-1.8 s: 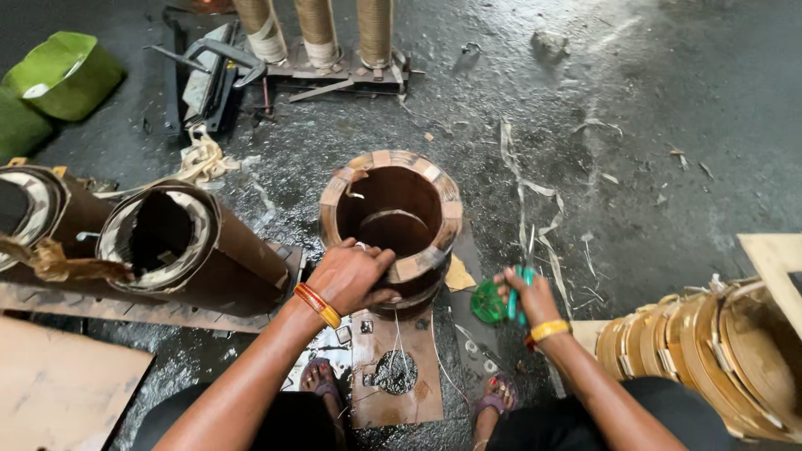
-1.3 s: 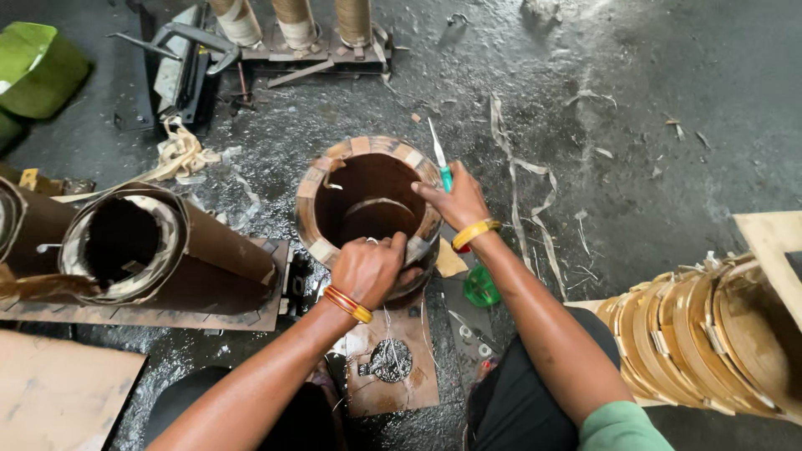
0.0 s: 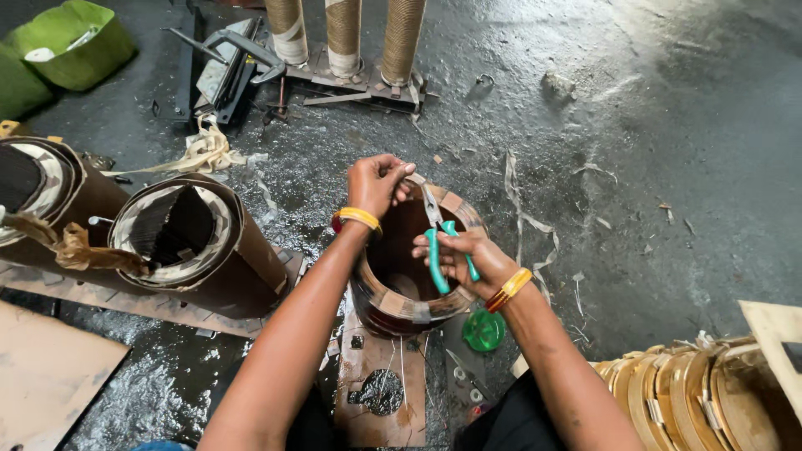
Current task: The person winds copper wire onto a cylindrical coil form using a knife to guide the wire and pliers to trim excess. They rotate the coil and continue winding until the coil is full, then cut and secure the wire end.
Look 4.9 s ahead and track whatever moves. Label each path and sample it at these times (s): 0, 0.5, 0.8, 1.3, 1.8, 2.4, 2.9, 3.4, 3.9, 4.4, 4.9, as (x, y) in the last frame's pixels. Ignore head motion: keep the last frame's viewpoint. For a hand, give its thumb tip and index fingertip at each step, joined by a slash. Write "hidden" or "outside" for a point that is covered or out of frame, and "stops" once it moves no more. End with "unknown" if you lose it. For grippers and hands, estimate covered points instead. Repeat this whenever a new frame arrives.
teal-handled pliers: (439, 228) (419, 208) (420, 211) (418, 211) (515, 206) (512, 213) (506, 240) (517, 257) (518, 263) stops
cylindrical wire coil with taped rim: (414, 257) (414, 257) (414, 257) (414, 257) (414, 257) (414, 257) (418, 258) (431, 252) stops
left hand: (411, 165)/(407, 171) (418, 171)/(413, 171) (417, 176)/(412, 175) (411, 168)/(409, 172) (431, 199)/(414, 184) (384, 146)/(370, 130) (388, 249)/(350, 191) (377, 227)/(383, 184) (436, 292)/(441, 291) (441, 296)/(436, 294) (453, 289)/(454, 284)
right hand: (440, 233)/(421, 239) (423, 215)/(401, 218) (425, 208)/(406, 219) (421, 206)/(395, 215) (510, 201)/(488, 202) (508, 209)/(485, 208) (492, 235)/(489, 253) (490, 255)/(506, 259) (491, 262)/(499, 264) (492, 266)/(502, 270) (491, 269)/(503, 266)

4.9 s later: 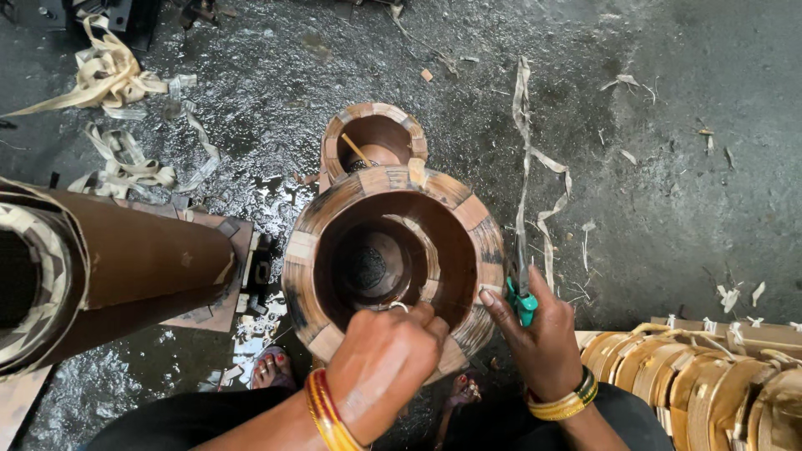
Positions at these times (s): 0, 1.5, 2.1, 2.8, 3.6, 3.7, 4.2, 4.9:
teal-handled pliers: (523, 292) (529, 293) (528, 290) (529, 295) (516, 283) (510, 282) (525, 303) (524, 311)
cylindrical wire coil with taped rim: (393, 272) (397, 271) (398, 274) (398, 274) (393, 266) (389, 268) (407, 270) (394, 312)
left hand: (427, 343)/(428, 332) (431, 348)/(425, 330) (430, 338)/(429, 329) (441, 352)/(427, 346) (426, 324)/(425, 315) (416, 281)/(405, 267) (340, 226)/(358, 171) (462, 372)/(447, 357)
right hand: (485, 294)/(501, 284) (488, 297)/(504, 280) (489, 294)/(504, 274) (490, 300)/(517, 284) (483, 288)/(506, 272) (485, 286)/(500, 279) (493, 312)/(493, 302) (502, 312)/(496, 294)

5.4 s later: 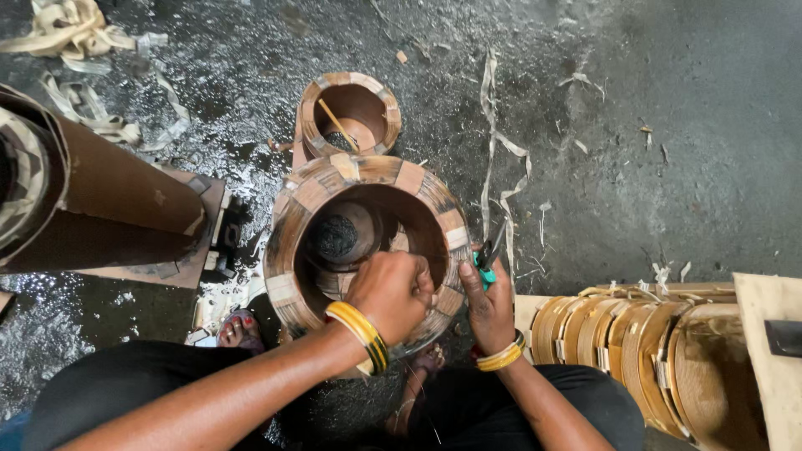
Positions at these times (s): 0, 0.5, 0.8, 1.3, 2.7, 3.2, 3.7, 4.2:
left hand: (421, 289)/(422, 290) (418, 298)/(412, 295) (405, 313)/(401, 313) (410, 324)/(414, 306) (407, 313)/(399, 301) (408, 312)/(400, 298) (421, 305)/(410, 292) (422, 312)/(423, 287)
right hand: (466, 262)/(459, 255) (468, 256)/(461, 248) (468, 253)/(461, 249) (462, 259)/(457, 247) (451, 286)/(476, 238) (438, 293)/(472, 239) stops

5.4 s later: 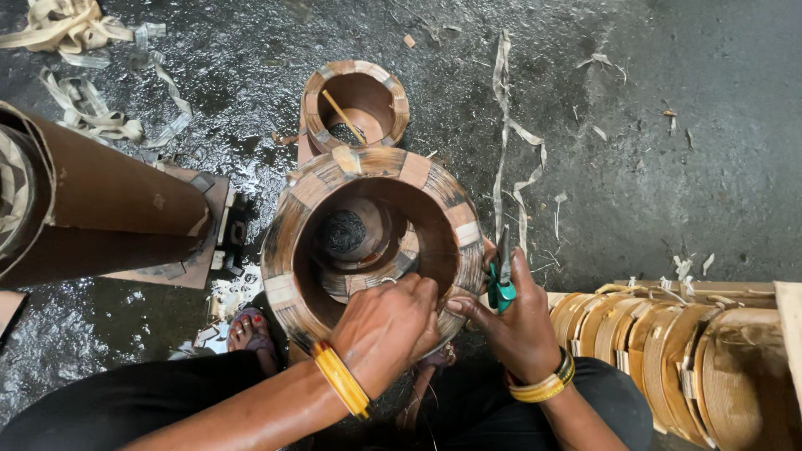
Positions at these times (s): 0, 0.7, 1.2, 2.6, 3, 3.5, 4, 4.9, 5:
teal-handled pliers: (503, 281) (506, 277) (500, 280) (502, 276) (488, 268) (481, 256) (484, 260) (478, 254) (479, 255)
left hand: (421, 316)/(416, 306) (422, 315)/(421, 306) (426, 326)/(427, 309) (416, 313)/(418, 310) (421, 302)/(405, 296) (419, 288)/(407, 277) (424, 287)/(415, 279) (443, 302)/(457, 285) (446, 300)/(453, 288)
right hand: (451, 301)/(480, 243) (453, 299)/(486, 242) (450, 302)/(485, 242) (445, 290)/(478, 237) (438, 287)/(480, 252) (438, 279)/(480, 242) (440, 278)/(481, 243) (460, 251)/(480, 233) (460, 248)/(482, 232)

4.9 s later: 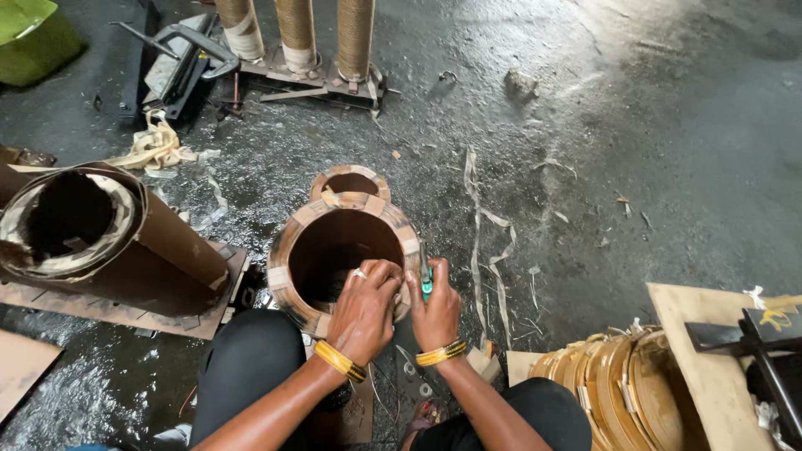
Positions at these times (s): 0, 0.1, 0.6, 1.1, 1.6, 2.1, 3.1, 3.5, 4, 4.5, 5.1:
teal-handled pliers: (425, 276) (427, 278) (428, 280) (431, 279) (444, 288) (450, 291) (448, 290) (448, 292) (426, 229) (441, 249) (439, 269)
cylindrical wire coil with taped rim: (345, 263) (345, 263) (346, 265) (348, 264) (349, 270) (353, 275) (352, 277) (349, 274) (349, 271) (349, 277) (343, 285)
left hand: (391, 301)/(400, 286) (394, 300)/(398, 290) (394, 309)/(391, 304) (392, 307)/(389, 294) (387, 315)/(382, 302) (393, 310)/(384, 302) (393, 323)/(383, 313) (383, 316)/(379, 306) (381, 348)/(370, 326) (346, 340)/(354, 308) (397, 302)/(389, 298)
right hand: (410, 272)/(427, 261) (411, 271)/(429, 261) (410, 272)/(428, 263) (412, 275)/(427, 266) (404, 305)/(426, 262) (412, 313)/(436, 270) (407, 314)/(432, 270) (406, 314)/(429, 271) (393, 246)/(415, 224) (409, 263)/(423, 246) (406, 275)/(420, 261)

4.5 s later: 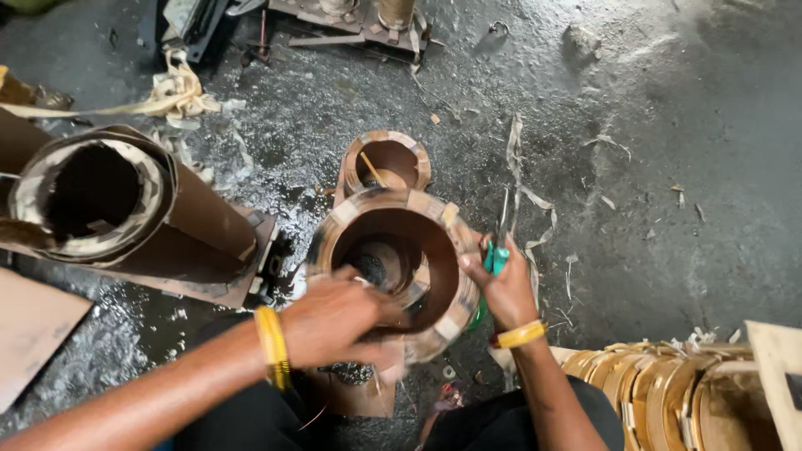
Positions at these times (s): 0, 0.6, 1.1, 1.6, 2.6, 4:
teal-handled pliers: (497, 249) (495, 274) (494, 285) (492, 289) (495, 304) (508, 293)
cylindrical wire coil with taped rim: (395, 276) (389, 285) (387, 297) (385, 301) (387, 305) (395, 301)
left hand: (394, 353)/(401, 313) (452, 315)/(443, 309) (445, 321)/(438, 319) (446, 323)/(439, 324) (447, 336)/(437, 326) (457, 326)/(444, 321)
right hand: (459, 261)/(476, 243) (458, 277)/(473, 262) (456, 286)/(474, 275) (454, 289)/(475, 280) (458, 300)/(477, 290) (469, 295)/(487, 286)

